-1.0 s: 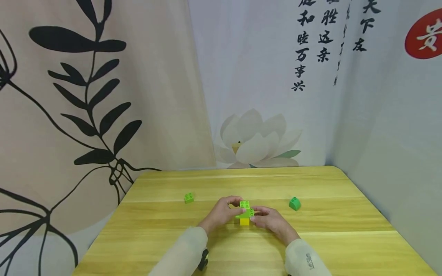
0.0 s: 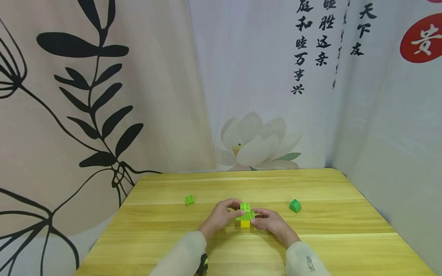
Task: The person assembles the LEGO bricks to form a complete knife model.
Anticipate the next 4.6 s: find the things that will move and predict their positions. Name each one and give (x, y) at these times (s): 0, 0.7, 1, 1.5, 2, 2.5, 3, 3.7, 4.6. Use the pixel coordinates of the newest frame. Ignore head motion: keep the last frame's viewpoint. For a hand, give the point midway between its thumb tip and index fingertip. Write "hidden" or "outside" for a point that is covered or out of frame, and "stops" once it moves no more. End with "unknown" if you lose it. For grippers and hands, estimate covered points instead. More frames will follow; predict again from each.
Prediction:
left hand: (240, 207) (240, 208) (240, 208) (240, 208) (240, 208) (240, 208) (240, 208) (226, 202) (193, 187)

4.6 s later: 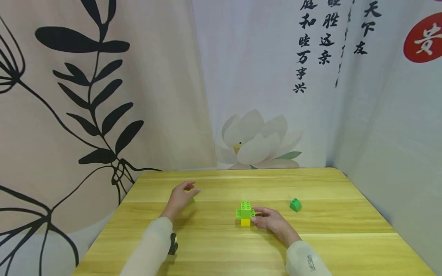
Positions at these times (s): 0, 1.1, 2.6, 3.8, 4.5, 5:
small lime green square LEGO brick: (192, 200) (190, 197) (206, 190) (230, 194) (239, 197) (243, 199)
left hand: (194, 185) (184, 196) (201, 192) (226, 196) (234, 198) (238, 201)

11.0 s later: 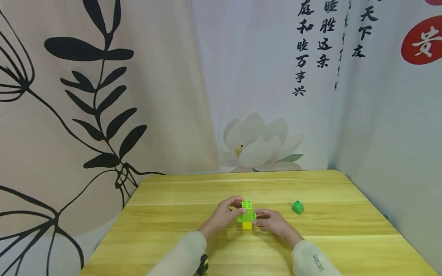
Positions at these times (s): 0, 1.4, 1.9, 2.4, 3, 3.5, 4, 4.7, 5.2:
right hand: (249, 217) (248, 217) (249, 216) (258, 207) (283, 188) (295, 195) (293, 202) (293, 205) (291, 206)

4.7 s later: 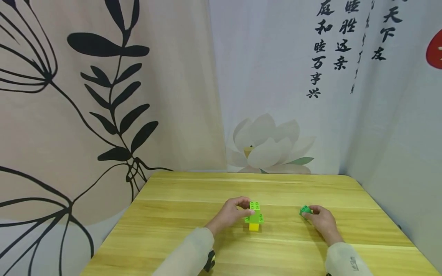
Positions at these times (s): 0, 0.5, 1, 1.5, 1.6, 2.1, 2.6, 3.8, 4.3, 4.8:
dark green sloped LEGO brick: (305, 211) (303, 212) (287, 206) (274, 200) (270, 200) (259, 197) (255, 199) stops
right hand: (303, 209) (300, 210) (284, 204) (270, 198) (267, 198) (254, 196) (250, 198) stops

